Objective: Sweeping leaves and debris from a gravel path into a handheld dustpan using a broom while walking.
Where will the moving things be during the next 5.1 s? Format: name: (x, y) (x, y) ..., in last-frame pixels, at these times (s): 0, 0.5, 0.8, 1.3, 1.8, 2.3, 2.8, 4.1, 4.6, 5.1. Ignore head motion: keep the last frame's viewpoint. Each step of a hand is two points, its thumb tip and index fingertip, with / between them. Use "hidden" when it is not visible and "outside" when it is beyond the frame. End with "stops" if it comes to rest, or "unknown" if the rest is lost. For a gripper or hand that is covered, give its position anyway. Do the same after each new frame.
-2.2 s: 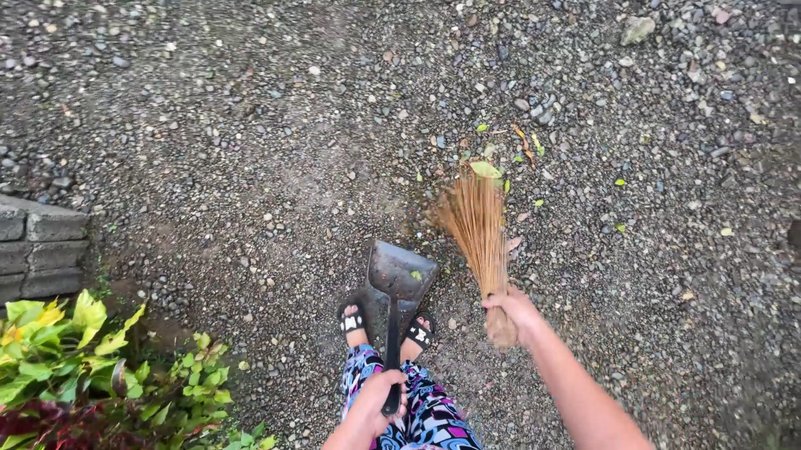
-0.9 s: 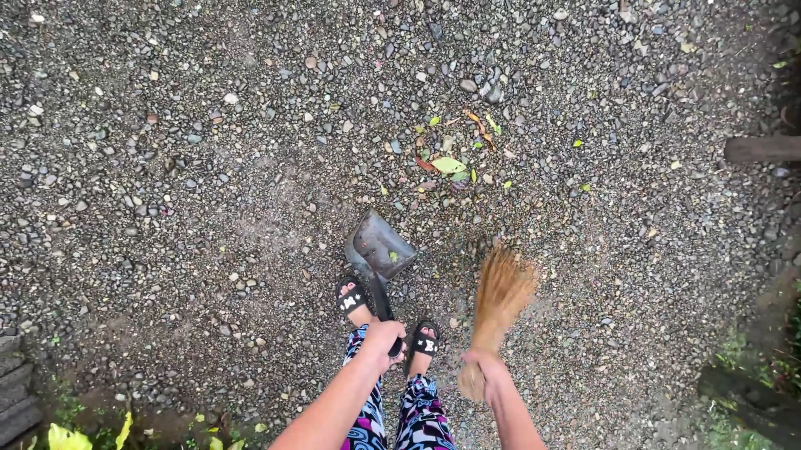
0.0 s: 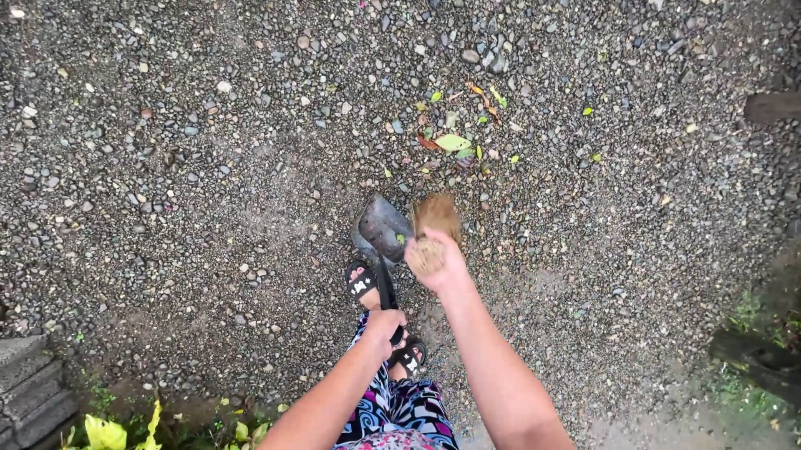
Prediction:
brown stick broom: (433, 231) (471, 241) (505, 220) (598, 174) (675, 76) (643, 65) (549, 113) (695, 156) (684, 197) (639, 153)
dark long-handled dustpan: (383, 245) (386, 243) (392, 243) (440, 241) (458, 236) (472, 230) (462, 230) (454, 242) (458, 231) (459, 234)
small pile of leaves and debris: (461, 132) (461, 132) (450, 98) (474, 104) (474, 104) (475, 117) (433, 144) (428, 157) stops
left hand: (405, 320)/(393, 311) (406, 323)/(401, 310) (405, 321)/(398, 313) (461, 321)/(448, 313) (482, 303)/(484, 302) (500, 302)/(493, 299) (493, 297)/(485, 292) (463, 312)/(462, 313) (464, 309)/(463, 307) (461, 303)/(459, 299)
right hand: (426, 229)/(422, 239) (440, 287)/(450, 288) (538, 298)/(558, 269) (618, 240)/(625, 230) (708, 142)/(713, 121) (739, 74)/(734, 76) (643, 131)/(608, 105) (799, 224)/(779, 183) (767, 277)/(752, 242) (671, 213)/(664, 187)

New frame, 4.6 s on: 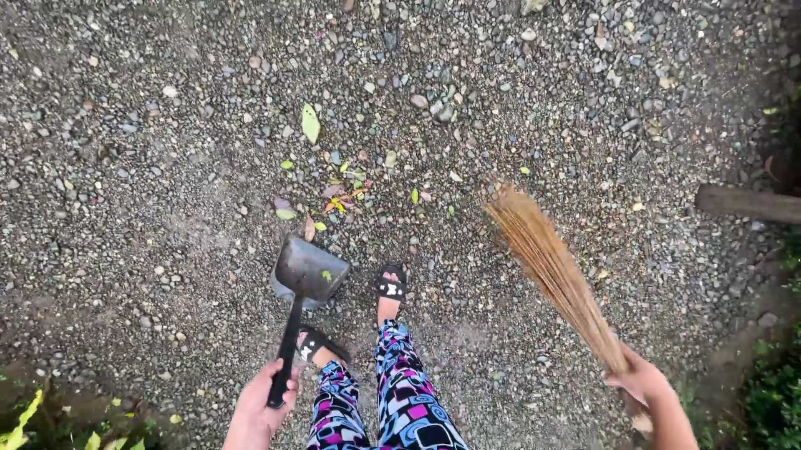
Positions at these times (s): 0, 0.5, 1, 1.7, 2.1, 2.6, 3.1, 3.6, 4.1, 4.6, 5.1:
brown stick broom: (563, 288) (508, 237) (580, 258) (528, 237) (528, 221) (426, 276) (412, 305) (295, 306) (320, 280) (323, 272) (281, 274)
dark long-handled dustpan: (305, 285) (306, 288) (304, 285) (305, 289) (293, 293) (253, 291) (227, 299) (205, 300) (187, 322) stops
small pile of leaves and debris: (332, 196) (332, 196) (332, 196) (332, 196) (332, 196) (288, 217) (251, 239) (213, 257) (200, 288) (191, 287) (190, 298)
left hand: (281, 370)/(289, 366) (281, 362)/(287, 357) (290, 355)/(292, 354) (296, 357)/(299, 356) (283, 358)/(291, 349) (248, 351)/(253, 346) (210, 344)/(216, 338) (192, 326)/(196, 324) (170, 358)/(171, 351) (183, 341)/(186, 340) (167, 358)/(172, 358)
right hand: (619, 390)/(618, 348) (524, 305)/(530, 276) (589, 330)/(594, 304) (571, 311)/(572, 272) (519, 304)/(537, 282) (467, 377)/(472, 342) (461, 398)/(467, 347) (351, 382)/(354, 343) (335, 362)/(349, 312) (342, 367)/(364, 312) (353, 341)/(363, 291)

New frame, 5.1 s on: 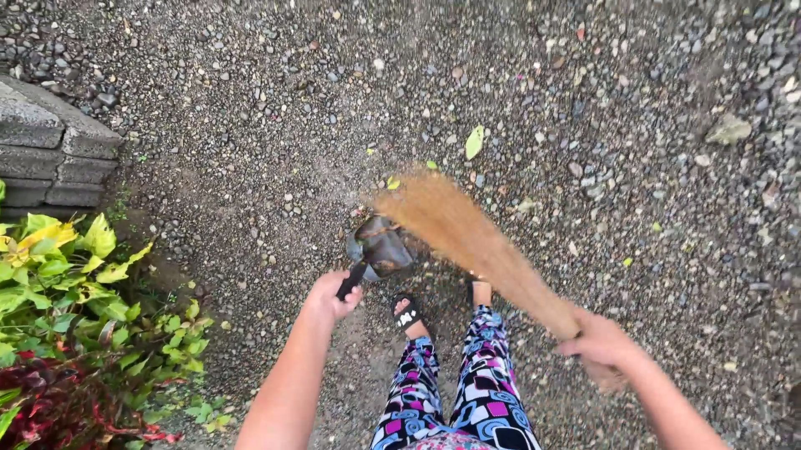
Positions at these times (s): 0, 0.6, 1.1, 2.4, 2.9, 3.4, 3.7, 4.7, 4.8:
brown stick broom: (488, 260) (526, 185) (445, 228) (462, 264) (548, 203) (635, 141) (416, 38) outside outside
dark long-handled dustpan: (376, 251) (397, 228) (380, 229) (366, 275) (374, 221) (348, 205) (336, 180) (329, 131) (326, 100)
small pile of leaves and debris: (382, 238) (401, 209) hidden (360, 222) (371, 219) (346, 197) (321, 161) (316, 94) (318, 64)
left hand: (349, 276)/(350, 278) (369, 273)/(376, 274) (372, 262)/(378, 258) (373, 304)/(377, 306) (366, 275)/(373, 281) (348, 254)/(358, 258) (347, 242)/(359, 243) (368, 185)/(371, 179) (358, 148)/(360, 142)
right hand: (544, 348)/(552, 310) (615, 229)/(588, 193) (515, 278)/(494, 236) (577, 319)/(549, 280) unknown

